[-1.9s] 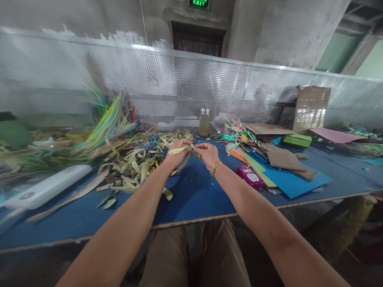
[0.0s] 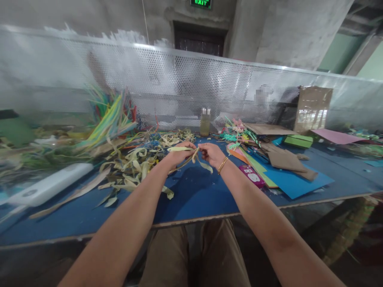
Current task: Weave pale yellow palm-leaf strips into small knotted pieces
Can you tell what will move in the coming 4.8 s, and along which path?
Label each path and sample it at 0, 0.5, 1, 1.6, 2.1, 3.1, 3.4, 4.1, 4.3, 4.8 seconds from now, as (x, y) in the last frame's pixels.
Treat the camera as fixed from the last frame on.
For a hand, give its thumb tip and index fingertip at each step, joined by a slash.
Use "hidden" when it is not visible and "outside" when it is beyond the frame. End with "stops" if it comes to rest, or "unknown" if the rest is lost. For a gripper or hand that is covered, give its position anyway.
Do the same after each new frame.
pale yellow knotted palm-leaf strips: (196, 150) (197, 152) (196, 150) (198, 152) (197, 150) (192, 149) (194, 146) (193, 142) (186, 146) (185, 147)
left hand: (197, 153)/(196, 153) (198, 154)/(197, 153) (195, 153)/(195, 148) (200, 155)/(198, 152) (199, 149)/(196, 152) (195, 144)/(194, 149) (197, 148)/(193, 147) (195, 144)/(193, 141) (193, 146)/(195, 143) (190, 144)/(191, 137)
right hand: (198, 146)/(201, 147) (205, 143)/(206, 145) (195, 146)/(197, 147) (211, 141)/(215, 141) (211, 135)/(210, 140) (194, 149)/(198, 150) (198, 148)/(200, 148) (196, 144)/(195, 139) (186, 150)/(183, 148) (184, 153)/(180, 155)

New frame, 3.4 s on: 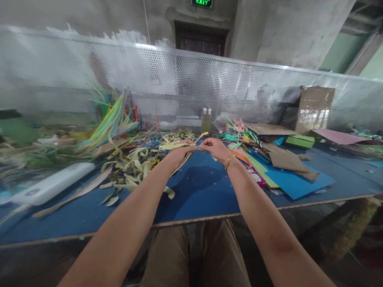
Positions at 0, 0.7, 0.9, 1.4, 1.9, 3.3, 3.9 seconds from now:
pale yellow knotted palm-leaf strips: (194, 146) (194, 142) (187, 146) (186, 146) (189, 139) (194, 144) (192, 146)
left hand: (198, 148)/(194, 147) (196, 144)/(194, 141) (194, 146)/(196, 142) (191, 144)/(192, 137) (191, 143)/(188, 130) (197, 145)/(194, 145) (194, 147)/(193, 151)
right hand: (199, 148)/(201, 148) (197, 144)/(196, 139) (187, 150)/(184, 148) (185, 153)/(181, 154) (195, 144)/(196, 148) (201, 144)/(200, 148) (195, 147)/(197, 151)

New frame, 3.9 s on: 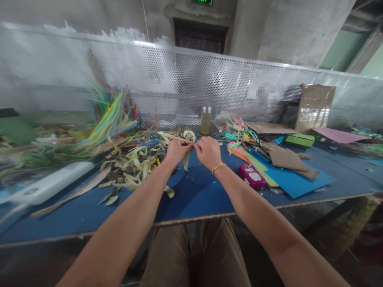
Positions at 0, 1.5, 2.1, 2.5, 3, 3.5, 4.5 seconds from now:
left hand: (194, 145)/(192, 149) (195, 147)/(190, 147) (194, 146)/(191, 142) (195, 147)/(194, 144) (197, 146)/(193, 146) (199, 149)/(196, 148) (200, 146)/(199, 142)

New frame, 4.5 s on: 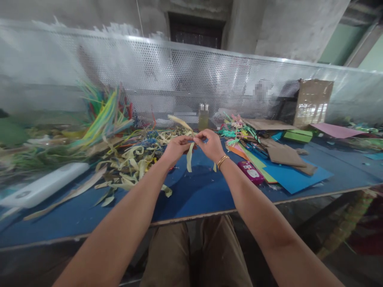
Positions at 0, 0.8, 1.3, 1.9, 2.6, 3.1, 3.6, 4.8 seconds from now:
left hand: (197, 144)/(197, 141) (193, 147)/(193, 150) (191, 141)/(191, 137) (194, 140)/(193, 137) (193, 139)/(190, 137) (190, 139)/(187, 137) (192, 140)/(190, 134) (195, 144)/(187, 137)
right hand: (195, 139)/(196, 141) (192, 141)/(194, 141) (191, 146)/(195, 152) (195, 148)/(196, 151) (194, 146)/(196, 148) (190, 144)/(192, 150) (196, 134)/(196, 140) (210, 129)/(212, 134)

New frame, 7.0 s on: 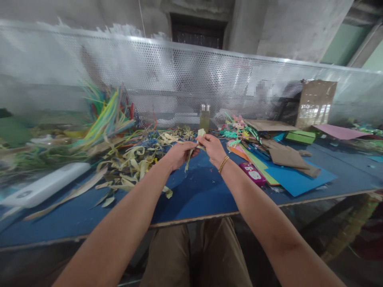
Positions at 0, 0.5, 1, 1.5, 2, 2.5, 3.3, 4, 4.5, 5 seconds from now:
pale yellow knotted palm-leaf strips: (197, 142) (197, 141) (194, 141) (194, 138) (192, 138) (192, 138) (189, 139) (192, 140) stops
left hand: (197, 145)/(198, 146) (199, 146)/(195, 147) (191, 144)/(196, 139) (191, 140)/(194, 137) (196, 142)/(192, 137) (192, 143)/(190, 139) (187, 137)/(187, 140) (190, 139)/(191, 140) (192, 141)/(193, 140) (196, 143)/(194, 144)

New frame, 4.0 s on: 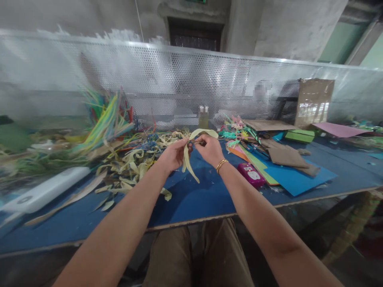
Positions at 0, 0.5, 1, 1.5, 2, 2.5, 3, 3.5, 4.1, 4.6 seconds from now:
left hand: (188, 140)/(189, 141) (190, 143)/(191, 142) (195, 144)/(192, 145) (192, 142)/(190, 146) (188, 141)/(193, 142) (193, 145)/(194, 143) (196, 146)/(194, 147) (194, 143)/(192, 145) (195, 146)/(194, 149) (196, 152)/(194, 151)

